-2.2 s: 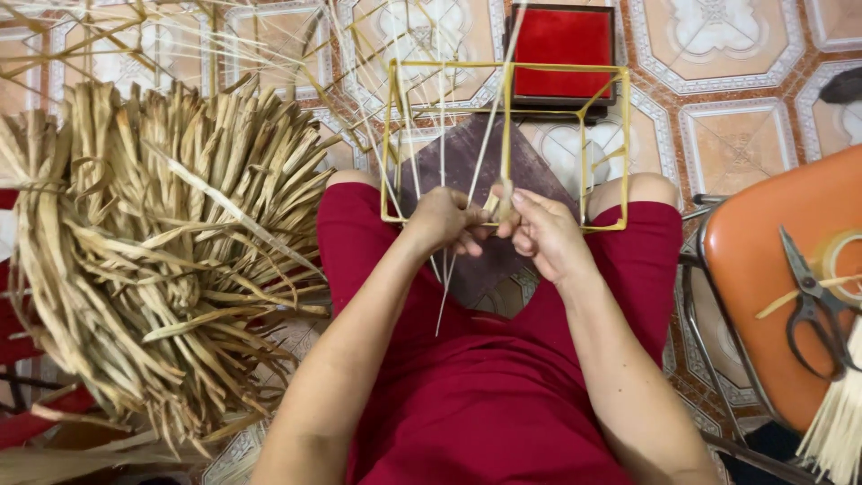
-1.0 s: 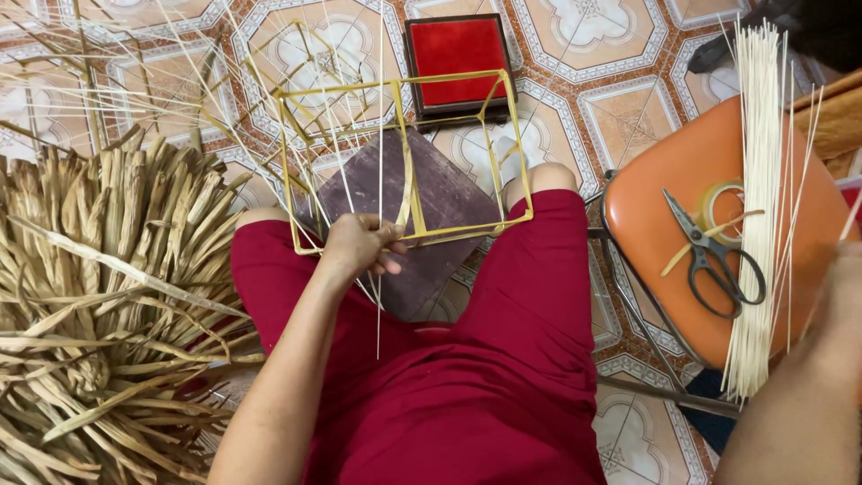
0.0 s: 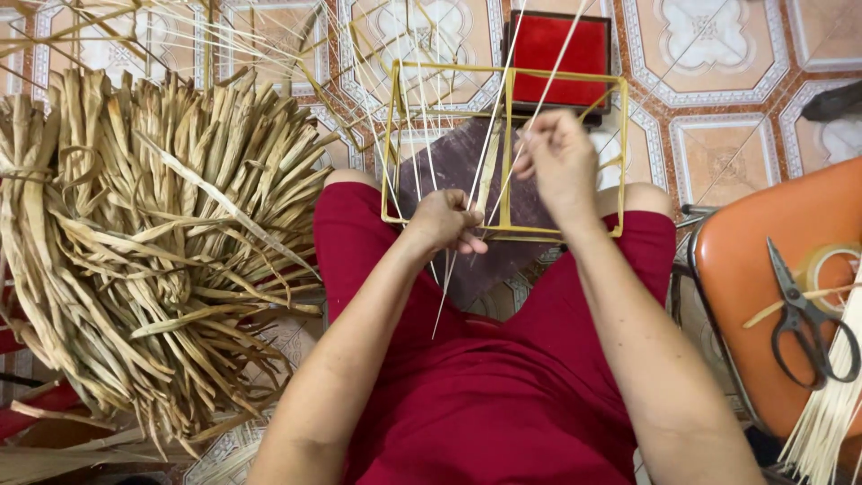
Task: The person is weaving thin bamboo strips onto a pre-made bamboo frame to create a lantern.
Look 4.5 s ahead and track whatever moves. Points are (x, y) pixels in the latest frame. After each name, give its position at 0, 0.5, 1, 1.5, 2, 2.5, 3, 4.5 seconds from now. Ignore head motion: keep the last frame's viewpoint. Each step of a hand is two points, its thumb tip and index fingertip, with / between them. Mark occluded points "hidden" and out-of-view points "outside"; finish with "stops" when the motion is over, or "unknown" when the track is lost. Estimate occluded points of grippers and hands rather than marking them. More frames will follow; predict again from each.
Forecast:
short dried fiber strip: (488, 172) (489, 172) (492, 171) (490, 207) (489, 240) (490, 248) (492, 222) (492, 205)
thin white bamboo stick: (547, 89) (515, 126) (508, 136) (502, 131) (509, 139) (499, 143) (471, 152) (489, 125)
left hand: (480, 213)/(479, 218) (479, 212)/(479, 215) (480, 214)/(480, 216) (478, 215)/(480, 216) (481, 224)/(484, 224) (479, 223)/(484, 226) (480, 219)/(472, 216) (473, 231)/(475, 212)
right hand: (534, 130)/(533, 129) (498, 180)/(498, 181) (494, 188)/(497, 187) (491, 266)/(493, 236) (476, 250)/(484, 217) (498, 255)/(491, 260) (499, 197)/(486, 203) (504, 200)/(489, 206)

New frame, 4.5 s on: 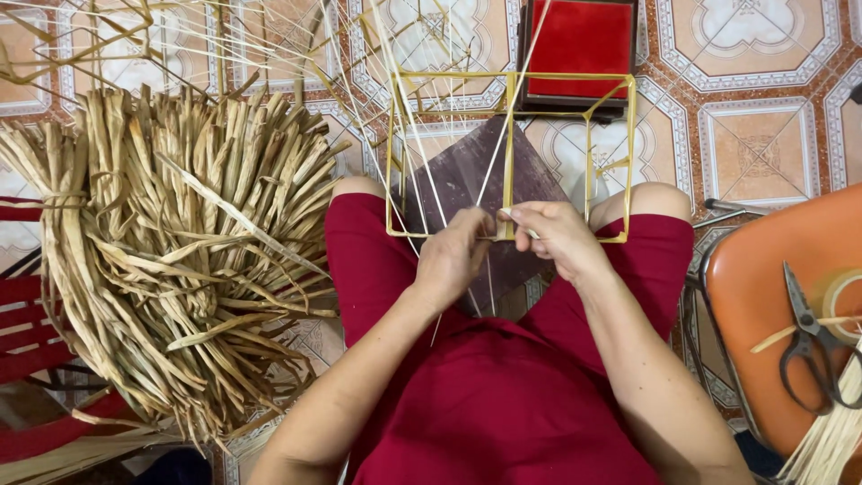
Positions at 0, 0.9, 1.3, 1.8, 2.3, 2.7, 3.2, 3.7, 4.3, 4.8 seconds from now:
short dried fiber strip: (505, 218) (501, 263) (514, 249) (531, 208) (528, 204) (525, 217) (522, 234) (519, 215) (522, 242) (527, 227)
thin white bamboo stick: (501, 135) (501, 135) (497, 145) (503, 146) (500, 145) (501, 142) (489, 140) (495, 146) stops
left hand: (486, 244)/(487, 227) (505, 251)/(491, 248) (503, 228)/(495, 239) (513, 232)/(503, 231) (513, 231)/(503, 230) (509, 243)/(510, 232) (515, 234)/(507, 232) (518, 233)/(512, 228) (507, 244)/(515, 235) (523, 237)/(516, 235)
right hand: (517, 213)/(502, 218) (528, 258)/(522, 253) (532, 255)/(522, 266) (568, 225)/(544, 220) (527, 246)/(528, 211) (521, 251)/(517, 241) (549, 235)/(532, 240) (523, 253)/(523, 227) (536, 251)/(527, 255) (564, 237)/(552, 224)

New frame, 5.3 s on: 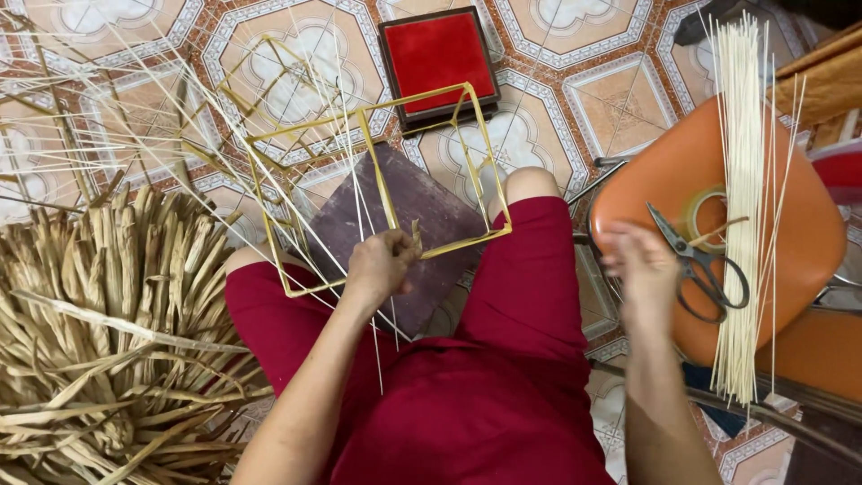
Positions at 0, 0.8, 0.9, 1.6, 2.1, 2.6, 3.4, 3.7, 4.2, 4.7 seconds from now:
yellow rectangular frame: (380, 186) (381, 184) (382, 184) (400, 185) (382, 174) stops
short dried fiber strip: (416, 234) hidden hidden hidden hidden (428, 258) (431, 262) (434, 266) stops
long dried fiber strip: (119, 327) (119, 327) (119, 327) (119, 327) (94, 306) (579, 210) (507, 272) (505, 249) (491, 244) (495, 241)
thin white bamboo stick: (361, 195) hidden hidden hidden hidden (360, 180) stops
left hand: (421, 250)/(416, 255) (414, 246)/(419, 245) (415, 247)/(422, 246) (439, 229)/(435, 240) (420, 238)/(422, 240) (395, 245)/(413, 232) (406, 247)/(413, 232) (404, 250)/(415, 234) (415, 246)/(420, 239) (417, 246)/(420, 245)
right hand: (622, 236)/(617, 228) (606, 260)/(598, 253) (560, 247)/(553, 238) (179, 350)/(150, 329) (126, 313)/(118, 312) (627, 205)/(602, 182) (546, 283)/(536, 270) (543, 257)/(532, 245) (522, 245)/(511, 233) (441, 274)/(430, 256)

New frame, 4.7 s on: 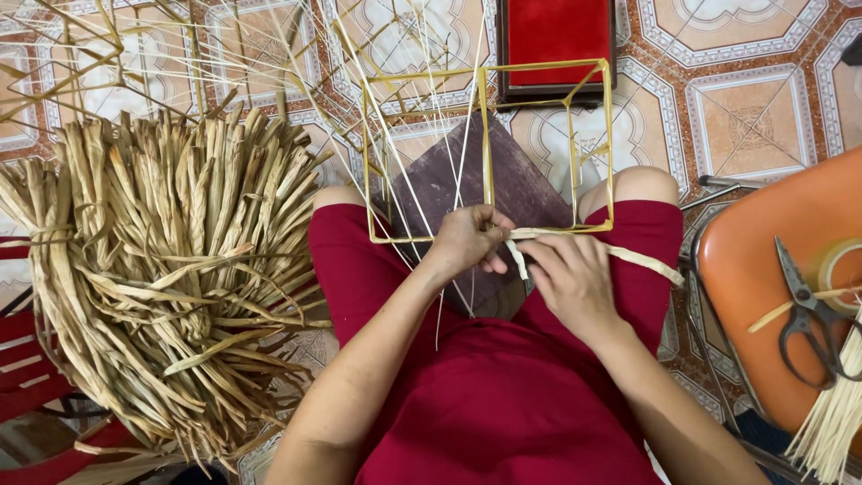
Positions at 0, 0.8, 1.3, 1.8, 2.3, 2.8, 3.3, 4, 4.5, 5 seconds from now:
short dried fiber strip: (517, 259) (512, 216) (513, 218) (513, 221) (515, 222) (517, 222) (520, 223) (514, 228) stops
long dried fiber strip: (599, 247) (588, 244) (595, 219) (603, 195) (603, 213) (528, 266) (651, 109) (564, 164) stops
left hand: (507, 231)/(508, 230) (509, 224)/(502, 218) (504, 221)/(498, 213) (501, 222)/(501, 218) (504, 224)/(500, 221) (496, 245)/(513, 234) (517, 233)/(510, 235) (507, 226)/(498, 237) stops
right hand: (529, 266)/(524, 245) (541, 232)/(546, 213) (507, 210)/(511, 203) (547, 237)/(538, 244) (502, 246)/(497, 226) (526, 266)/(516, 269) (797, 120)/(727, 110) outside outside outside

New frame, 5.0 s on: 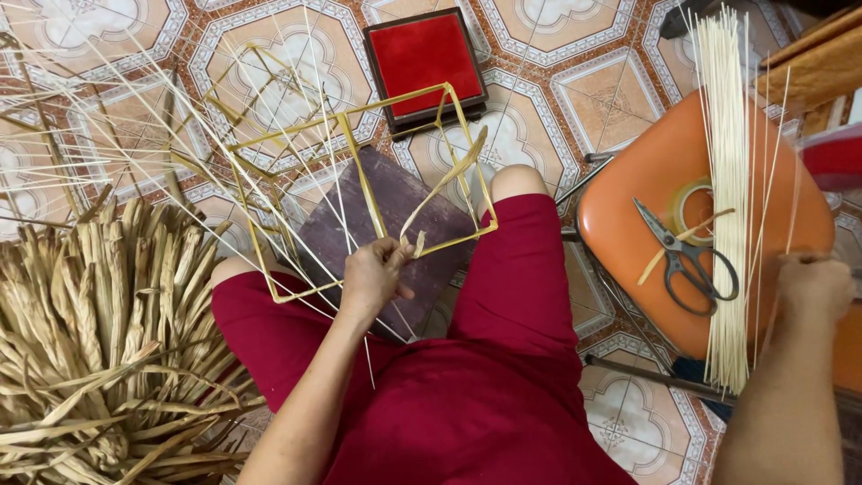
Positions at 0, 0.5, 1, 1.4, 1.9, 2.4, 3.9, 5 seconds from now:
long dried fiber strip: (446, 181) (442, 181) (454, 174) (430, 199) (462, 164) (459, 163) (504, 262) (457, 277)
thin white bamboo stick: (795, 202) (807, 152) (619, 131) (444, 111) (416, 156) (420, 166) (389, 204) (391, 198)
left hand: (412, 247)/(408, 256) (409, 248)/(406, 257) (414, 235)/(414, 244) (408, 235)/(407, 238) (410, 237)/(406, 236) (407, 241)/(397, 206) (415, 237)/(409, 240) (416, 235)/(416, 238)
right hand: (797, 259)/(799, 261) (782, 249)/(778, 245) unknown

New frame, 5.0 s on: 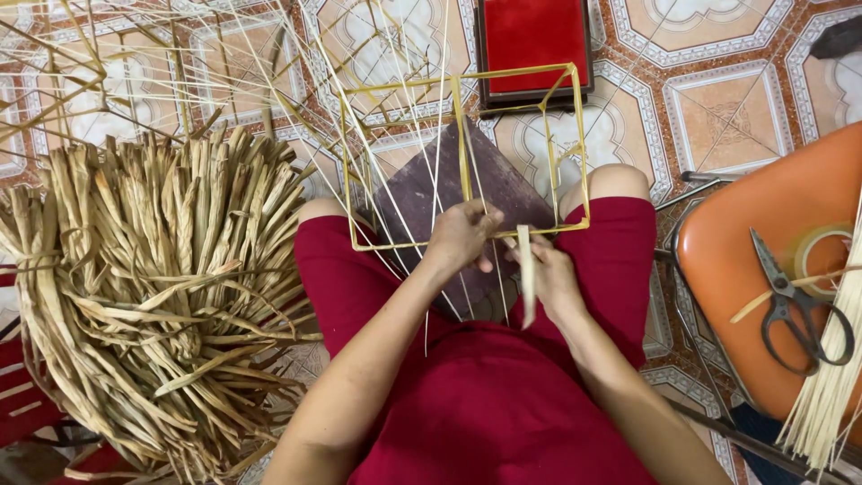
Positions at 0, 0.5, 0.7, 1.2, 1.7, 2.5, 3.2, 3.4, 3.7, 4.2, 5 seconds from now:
yellow rectangular frame: (465, 158) (464, 157) (463, 158) (450, 167) (454, 163) (454, 159) (466, 154) stops
long dried fiber strip: (527, 269) (596, 262) (584, 170) (557, 163) (555, 155) (550, 153) (555, 151) (541, 156) (568, 149) (573, 148) (520, 194)
thin white bamboo stick: (439, 148) (438, 146) (436, 145) (422, 161) (428, 153) (427, 155) (438, 154) stops
thin white bamboo stick: (477, 175) (473, 188) (471, 193) (477, 170) (480, 171) (480, 170) (492, 163) (485, 159) (482, 159) (488, 156) (493, 158)
thin white bamboo stick: hidden hidden hidden hidden outside outside (610, 156) (568, 104) (538, 126) (528, 131) (506, 131)
right hand: (519, 247)/(513, 241) (596, 237)/(580, 246) (607, 170)/(583, 174) (854, 199)/(844, 188) outside outside (660, 114)/(660, 112) (558, 149)/(555, 150) (532, 169)/(532, 170) (561, 222)/(550, 221) (526, 241)/(519, 245)

